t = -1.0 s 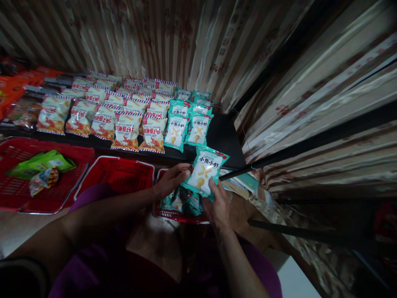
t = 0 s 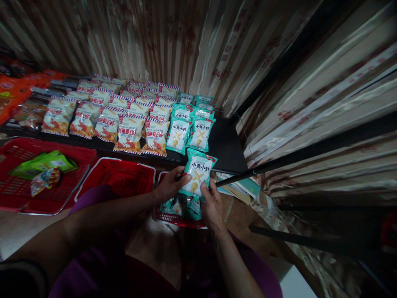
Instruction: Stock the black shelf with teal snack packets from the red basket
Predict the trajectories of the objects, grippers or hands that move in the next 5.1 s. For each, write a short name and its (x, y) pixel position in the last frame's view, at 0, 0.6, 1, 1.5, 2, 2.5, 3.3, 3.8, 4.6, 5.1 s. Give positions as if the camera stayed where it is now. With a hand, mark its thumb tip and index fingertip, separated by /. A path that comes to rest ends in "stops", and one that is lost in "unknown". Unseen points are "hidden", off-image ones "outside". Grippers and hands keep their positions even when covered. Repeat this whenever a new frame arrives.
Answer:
teal snack packet: (198, 174) (197, 175) (199, 174) (195, 156) (188, 143) (183, 141) (183, 139) (184, 138) (183, 139) (179, 136)
left hand: (192, 177)/(192, 174) (190, 179)/(190, 173) (189, 182)/(188, 169) (183, 165)/(181, 152) (174, 155)/(176, 143) (171, 160)/(175, 146) (171, 158)/(176, 144) (175, 163)/(178, 144) (175, 166)/(179, 146) (176, 168)/(178, 146)
right hand: (203, 183)/(204, 173) (199, 184)/(201, 174) (199, 183)/(202, 173) (192, 167)/(199, 157) (187, 152)/(193, 144) (184, 151)/(190, 144) (184, 149)/(190, 142) (184, 149)/(188, 142) (186, 149)/(196, 140) (179, 140)/(178, 127)

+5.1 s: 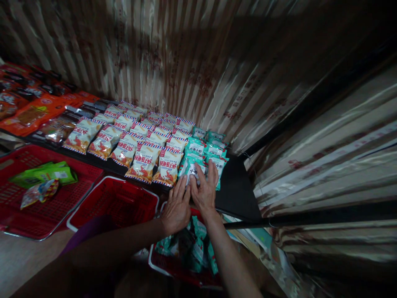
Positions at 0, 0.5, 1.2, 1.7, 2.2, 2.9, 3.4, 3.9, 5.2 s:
left hand: (186, 207)/(191, 182) (185, 204)/(190, 181) (185, 199)/(191, 178) (186, 198)/(191, 176) (186, 199)/(190, 178) (184, 199)/(189, 179) (183, 198)/(187, 178) (183, 196)/(187, 176) (182, 192)/(189, 175)
right hand: (193, 177)/(194, 164) (193, 176)/(194, 165) (194, 173)/(196, 163) (195, 172)/(196, 162) (195, 176)/(200, 163) (194, 181)/(204, 169) (192, 180)/(201, 169) (191, 178)/(203, 167) (192, 175)/(204, 166)

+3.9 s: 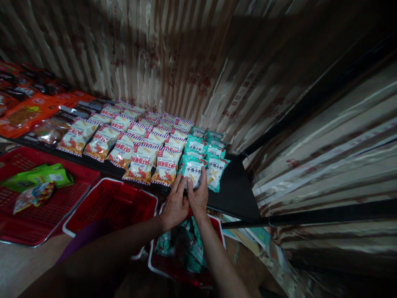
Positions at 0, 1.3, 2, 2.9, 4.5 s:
left hand: (183, 198)/(187, 178) (182, 194)/(188, 176) (183, 190)/(187, 175) (189, 186)/(188, 167) (195, 179)/(201, 164)
right hand: (190, 179)/(203, 168) (192, 177)/(204, 167) (191, 186)/(200, 174) (201, 171)/(209, 165) (200, 139)/(196, 137)

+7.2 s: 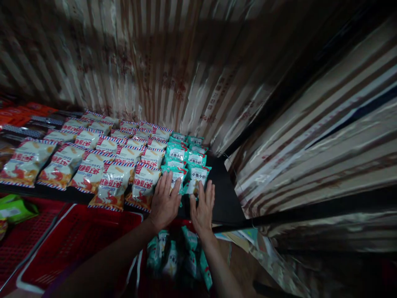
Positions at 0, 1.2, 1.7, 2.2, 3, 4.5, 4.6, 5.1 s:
teal snack packet: (174, 180) (171, 187) stops
teal snack packet: hidden hidden (172, 263) (176, 266) (193, 276) (191, 245) (192, 245) (194, 247)
left hand: (178, 195)/(181, 180) (184, 259)/(193, 249) (170, 252)/(173, 242) (177, 245)/(176, 249) (186, 245)/(178, 257) (178, 218)/(177, 226) (178, 218)/(175, 227) (176, 216)/(173, 225)
right hand: (193, 196)/(201, 181) (192, 255)/(192, 239) (183, 261)/(180, 251) (192, 252)/(186, 253) (206, 246)/(202, 245) (203, 274)/(202, 258) (203, 274)/(202, 257) (208, 279)/(207, 260)

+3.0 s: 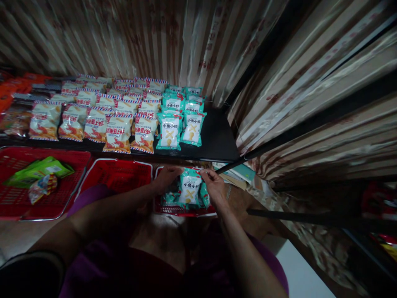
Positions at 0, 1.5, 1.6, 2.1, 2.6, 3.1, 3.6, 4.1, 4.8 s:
teal snack packet: (190, 188) (188, 168) (188, 168) (189, 168) (195, 169) (200, 170) (204, 172) (207, 174) (205, 177)
left hand: (184, 169)/(179, 178) (175, 149)/(176, 157) (175, 148)/(174, 157) (173, 148)/(173, 157) (180, 153)/(180, 156) (179, 155)/(178, 158) (184, 160)/(182, 163) (187, 163)/(183, 164) (186, 166)/(182, 166)
right hand: (201, 170)/(199, 172) (197, 184)/(198, 178) (197, 184)/(198, 178) (200, 185)/(201, 177) (208, 181)/(208, 177) (216, 179)/(218, 174) (224, 179)/(225, 173) (227, 179)/(228, 174) (223, 185)/(223, 180)

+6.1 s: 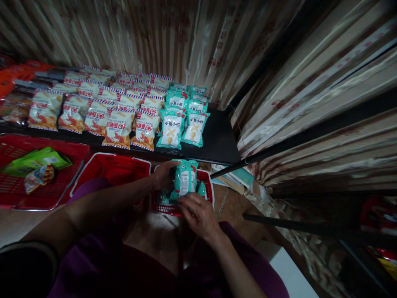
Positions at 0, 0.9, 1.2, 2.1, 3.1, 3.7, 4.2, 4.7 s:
teal snack packet: (185, 180) (191, 196) (190, 195) (187, 183) (188, 181) (196, 175) (195, 174) (197, 178)
left hand: (181, 163)/(183, 167) (191, 173)/(189, 180) (193, 178)/(191, 182) (187, 166)/(185, 171) (186, 165)/(187, 166) (192, 176)/(193, 172) (192, 177)/(193, 174) (192, 180)/(194, 174)
right hand: (182, 205)/(176, 202) (206, 176)/(207, 178) (205, 174)/(206, 177) (190, 199)/(192, 186) (194, 189)/(199, 174) (201, 184)/(209, 171) (200, 182)/(209, 169) (206, 177)/(211, 167)

